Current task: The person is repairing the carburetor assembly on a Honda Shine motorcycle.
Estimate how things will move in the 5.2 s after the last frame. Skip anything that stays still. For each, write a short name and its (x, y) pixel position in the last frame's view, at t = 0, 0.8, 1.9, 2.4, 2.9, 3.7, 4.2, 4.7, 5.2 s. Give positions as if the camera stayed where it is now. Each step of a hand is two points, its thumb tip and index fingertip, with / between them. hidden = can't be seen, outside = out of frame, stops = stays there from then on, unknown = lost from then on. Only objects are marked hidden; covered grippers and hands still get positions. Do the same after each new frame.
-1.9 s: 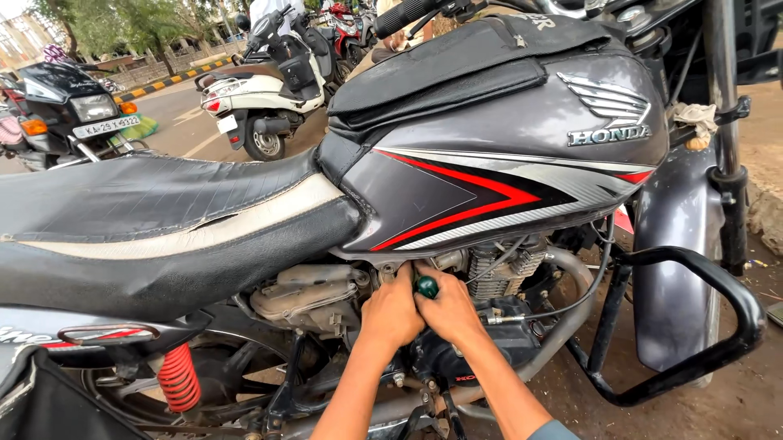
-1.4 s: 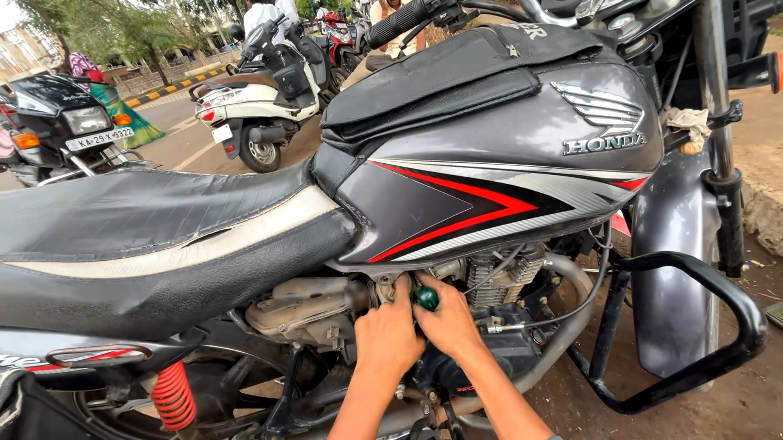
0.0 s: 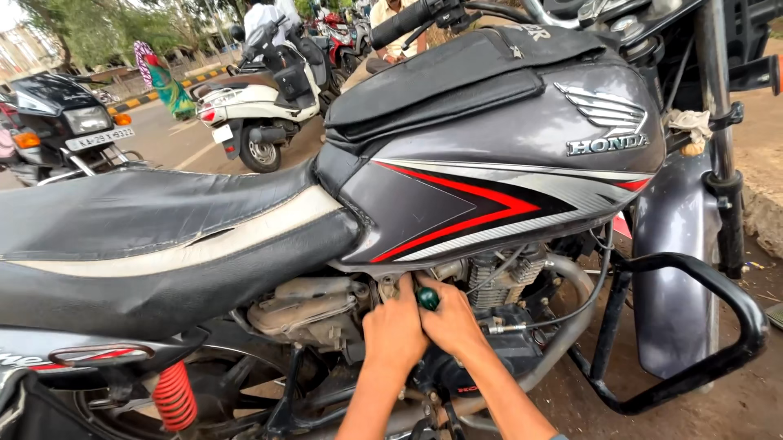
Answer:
green-handled screwdriver: (427, 297) (490, 327) hidden (591, 287) (500, 277) (526, 289) (514, 304) (541, 288) (502, 285)
left hand: (415, 319)/(403, 274) (415, 313)/(407, 323) (418, 289)/(408, 291) (420, 292)/(406, 289) (418, 290)/(414, 297) (421, 292)/(407, 291) (423, 290)/(421, 297) (424, 295)/(395, 292) (424, 294)/(390, 294)
right hand: (416, 303)/(415, 269) (483, 331)/(488, 300) unknown

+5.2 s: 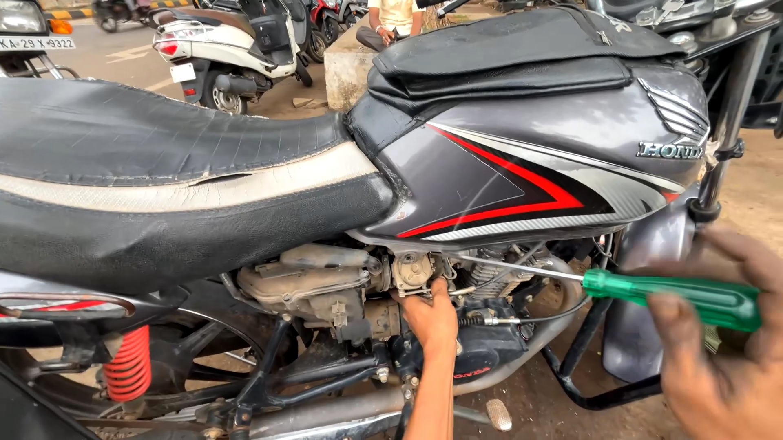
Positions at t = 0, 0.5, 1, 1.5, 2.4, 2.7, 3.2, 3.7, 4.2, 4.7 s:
green-handled screwdriver: (599, 282) (587, 289) (599, 291) (592, 288) (575, 282) (575, 285) (580, 284) (587, 298) (580, 318) (568, 300)
left hand: (440, 282)/(398, 278) (441, 280)/(415, 278) (441, 282)/(414, 277) (440, 281)/(410, 276) (437, 281)/(405, 276) (438, 282)/(401, 277) (438, 283)/(404, 278) (437, 284)/(408, 280) (440, 288)/(395, 294) (442, 286)/(398, 292)
right hand: (647, 298)/(704, 242) (640, 296)/(662, 263) (658, 298)/(654, 289) unknown

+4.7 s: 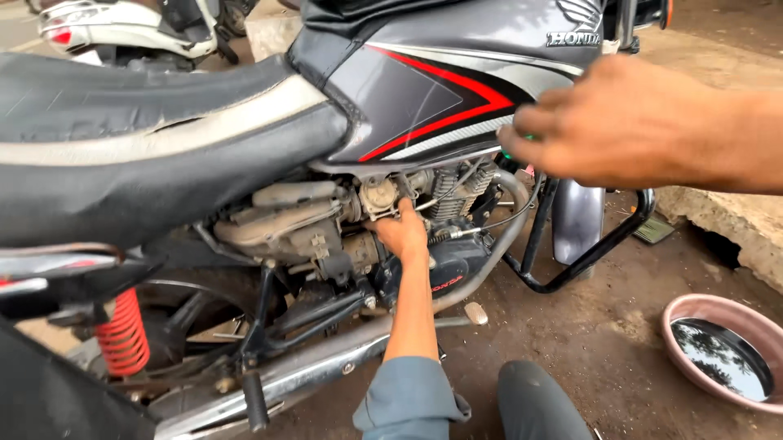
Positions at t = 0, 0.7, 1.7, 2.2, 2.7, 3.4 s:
green-handled screwdriver: (505, 149) (487, 165) (503, 201) (507, 209) (524, 207) (496, 160)
left hand: (405, 197)/(367, 214) (406, 208)/(373, 216) (399, 191)/(364, 211) (399, 194)/(377, 202) (399, 192)/(375, 206) (400, 192)/(390, 202)
right hand: (558, 154)/(520, 118) (533, 180)/(507, 145) (575, 232)/(519, 195) (569, 229)/(516, 208) (585, 227)/(533, 200) (541, 150)/(492, 151)

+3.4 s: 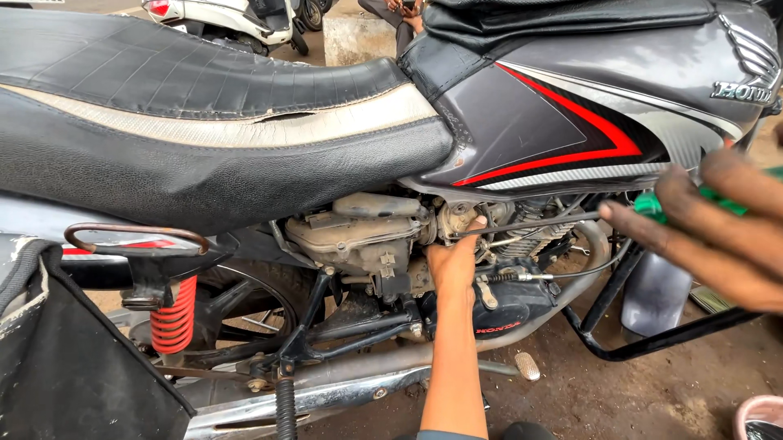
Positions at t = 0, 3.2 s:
left hand: (483, 222)/(464, 228) (453, 225)/(423, 250)

